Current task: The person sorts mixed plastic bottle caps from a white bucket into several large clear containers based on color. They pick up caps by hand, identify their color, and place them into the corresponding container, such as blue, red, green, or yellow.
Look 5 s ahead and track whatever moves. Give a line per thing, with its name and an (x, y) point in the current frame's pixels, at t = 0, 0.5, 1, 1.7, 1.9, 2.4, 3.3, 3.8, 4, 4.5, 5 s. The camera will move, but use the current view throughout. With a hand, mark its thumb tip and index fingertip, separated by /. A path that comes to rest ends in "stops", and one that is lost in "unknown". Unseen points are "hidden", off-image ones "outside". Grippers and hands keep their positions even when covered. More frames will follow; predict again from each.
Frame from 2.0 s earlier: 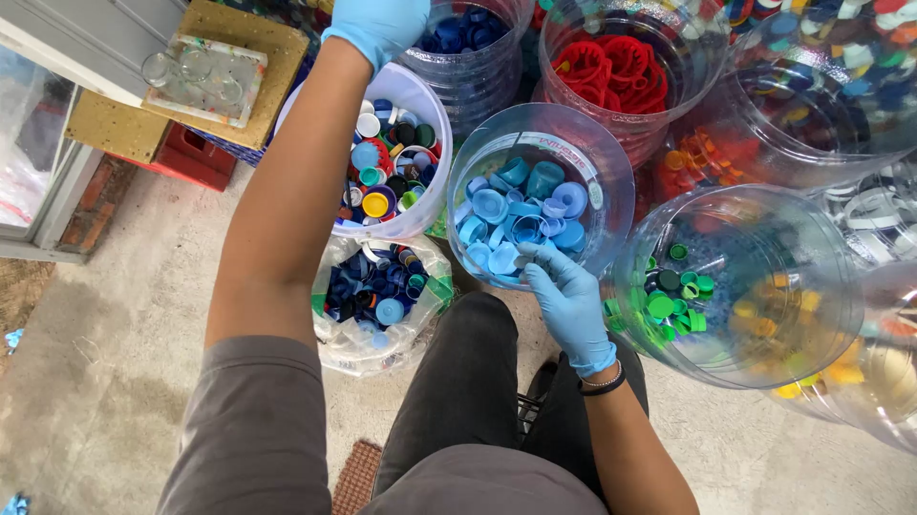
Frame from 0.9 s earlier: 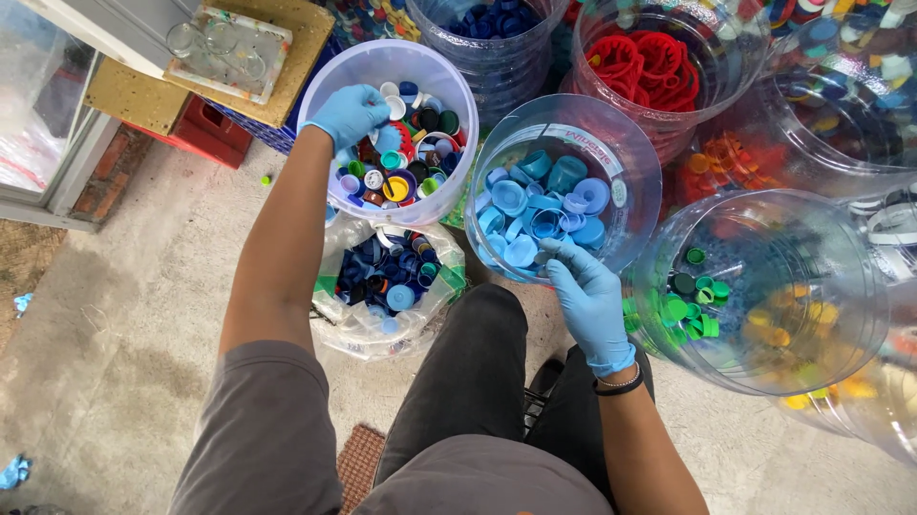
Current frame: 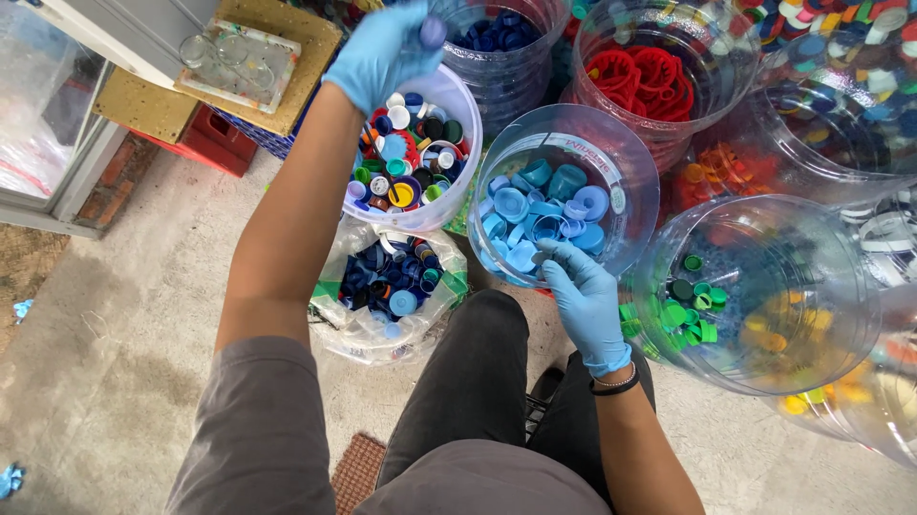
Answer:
red plastic ring handles: (410, 147) (410, 147) (410, 147) (410, 147) (410, 147) (410, 147) (392, 155) (381, 130) (397, 119) (647, 39) (633, 81)
light blue wide cap: (393, 147) (393, 147) (393, 147) (393, 147) (393, 147) (388, 146) (380, 143) (380, 131) (391, 116) (416, 122) (491, 138)
left hand: (433, 13)/(438, 10) (380, 108)/(375, 96) (383, 131)/(371, 122) unknown
right hand: (548, 261)/(541, 241) (548, 261)/(542, 239) (543, 254)/(536, 232) (492, 244)/(494, 211) (487, 250)/(491, 215) (487, 246)/(491, 219) (463, 198)/(468, 171) (407, 129)/(407, 107) (431, 110)/(425, 122) (679, 40)/(666, 31) (616, 87)/(612, 84)

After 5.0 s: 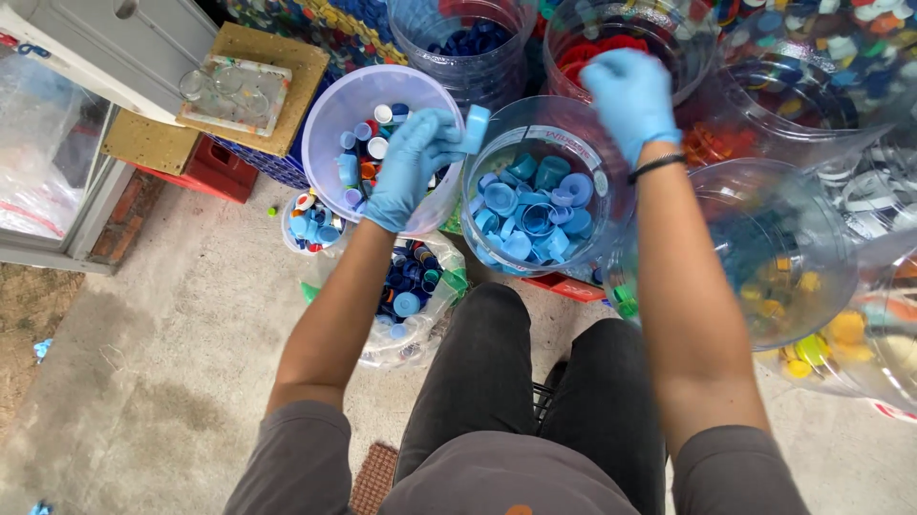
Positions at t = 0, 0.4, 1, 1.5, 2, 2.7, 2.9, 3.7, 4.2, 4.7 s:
light blue wide cap: (476, 129) (535, 162) hidden hidden hidden hidden hidden hidden hidden hidden
light blue wide cap: hidden hidden hidden hidden (362, 134) (481, 194) (534, 190) hidden hidden hidden
left hand: (434, 121)/(451, 117) (487, 157)/(495, 145) (378, 163)/(355, 136) (365, 157)/(345, 137) (371, 131)/(359, 132) (476, 194)/(468, 172) (414, 161)/(409, 151) (373, 200)/(371, 188) (380, 185)/(373, 168) (384, 141)/(388, 134)
right hand: (588, 73)/(585, 72) (509, 174)/(523, 142) (516, 208)/(515, 182) (530, 216)/(526, 190) (532, 221)/(526, 194) (476, 213)/(479, 161) (517, 216)/(534, 154) (544, 218)/(543, 184) (546, 222)/(544, 191) (453, 185)/(452, 148)

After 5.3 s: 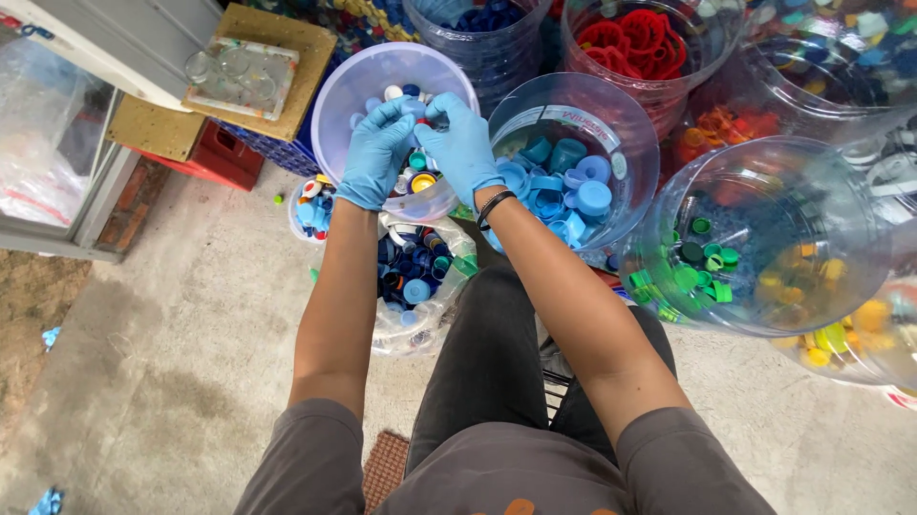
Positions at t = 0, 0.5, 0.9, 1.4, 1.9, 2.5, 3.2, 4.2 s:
pale blue small cap: (413, 109) (463, 107) (507, 120) hidden hidden hidden hidden hidden
pale blue small cap: hidden (469, 135) (509, 149) hidden hidden hidden hidden hidden
small red plastic piece: (421, 122) (577, 35) hidden hidden hidden hidden hidden hidden
left hand: (415, 118)/(419, 104) (457, 119)/(459, 94) (504, 135)/(505, 107) (580, 173)/(569, 129) (442, 162)/(447, 147) (420, 159)/(413, 153) (434, 142)/(425, 136) (396, 124)/(397, 117)
right hand: (419, 128)/(427, 119) (572, 42)/(572, 36) (651, 36)/(663, 12) (596, 187)/(597, 166) (589, 209)/(587, 185) (585, 214)/(581, 191) (577, 221)/(577, 195) (533, 208)/(536, 174)

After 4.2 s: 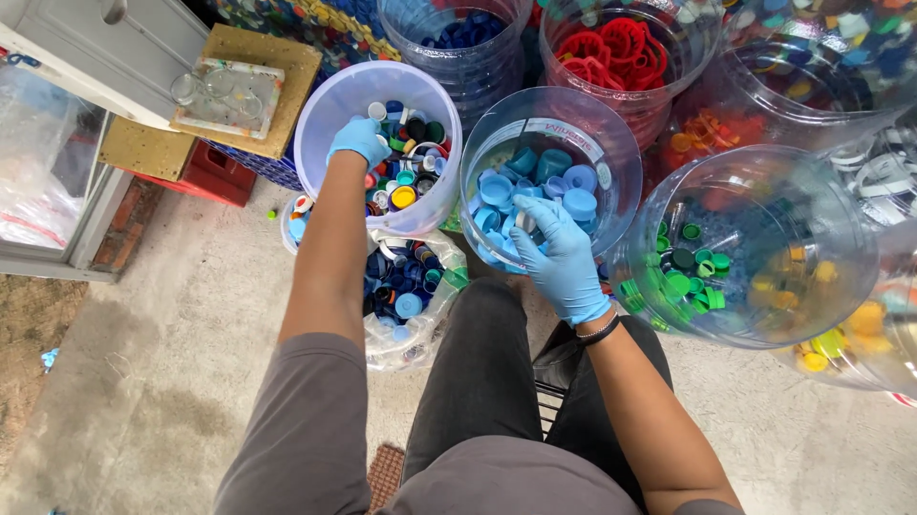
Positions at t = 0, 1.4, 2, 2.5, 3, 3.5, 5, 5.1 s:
white bottle cap: (524, 222) (622, 185) hidden hidden hidden hidden hidden hidden
left hand: (383, 141)/(384, 135) (610, 177)/(609, 147) (417, 188)/(418, 171) (371, 129)/(366, 113) (397, 127)/(382, 118) (409, 136)/(405, 114) (449, 120)/(423, 118) (453, 119)/(423, 116)
right hand: (515, 228)/(516, 195) (604, 200)/(635, 156) outside (907, 152)/(899, 120) (678, 285)/(672, 253) (655, 295)/(646, 266) (569, 259)/(560, 235) (567, 258)/(559, 234)

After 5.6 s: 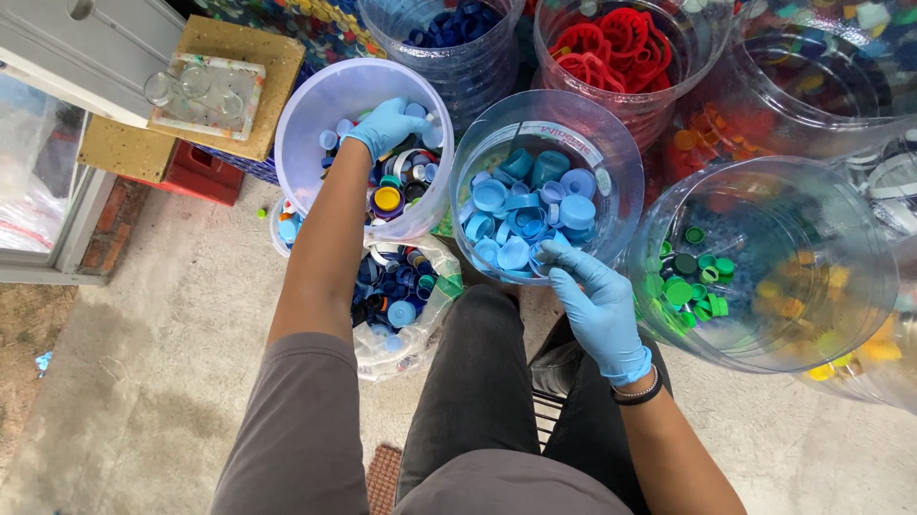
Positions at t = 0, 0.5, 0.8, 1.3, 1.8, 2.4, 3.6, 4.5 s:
white bottle cap: hidden (407, 126) (408, 141) (432, 157) (567, 162) hidden hidden hidden
dark blue bottle cap: hidden hidden hidden hidden hidden (375, 151) (417, 172) (454, 125)
left hand: (447, 128)/(430, 111) (428, 135)/(426, 128) (409, 134)/(405, 132) (430, 142)/(426, 140) (412, 138)/(411, 138) (369, 137)/(362, 145) (402, 170)/(422, 166) (401, 183)/(407, 178)
right hand: (553, 270)/(543, 246) (550, 269)/(543, 243) (511, 253)/(515, 216) (425, 182)/(429, 138) (559, 175)/(568, 133) outside (508, 206)/(509, 195) (442, 140)/(449, 109)

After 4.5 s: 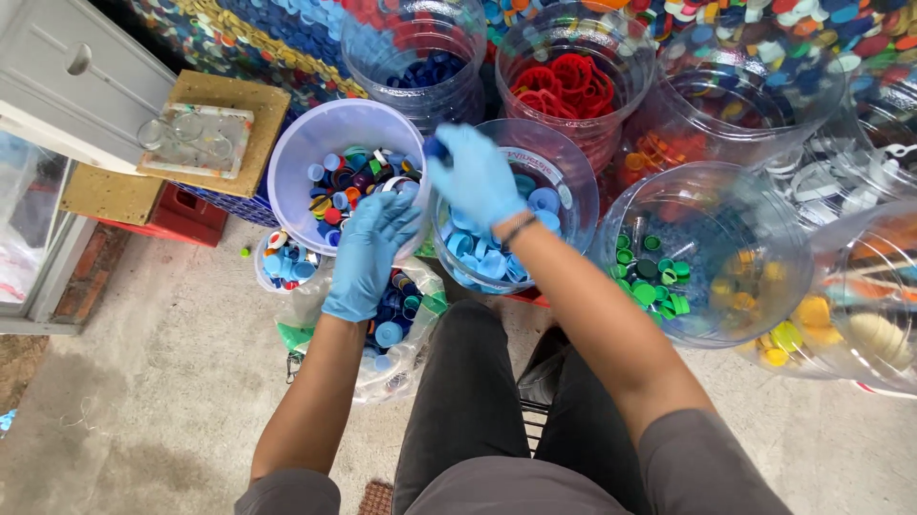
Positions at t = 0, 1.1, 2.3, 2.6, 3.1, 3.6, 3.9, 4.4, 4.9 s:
blue cap with white ring handle: hidden hidden hidden hidden hidden hidden (346, 162) (345, 172) (363, 173)
left hand: (391, 199)/(395, 196) (417, 195)/(415, 191) (442, 273)/(436, 245) (371, 211)/(366, 193) (408, 201)/(405, 170) (378, 178)/(376, 165) (342, 162)/(338, 160) (351, 173)/(348, 163) (354, 158)/(356, 163)
right hand: (426, 162)/(431, 135) (511, 212)/(507, 181) (515, 247)/(525, 211) (526, 262)/(527, 233) (516, 260)/(511, 236) (516, 258)/(510, 232) (513, 258)/(506, 234) (490, 246)/(482, 223) (465, 233)/(459, 206)

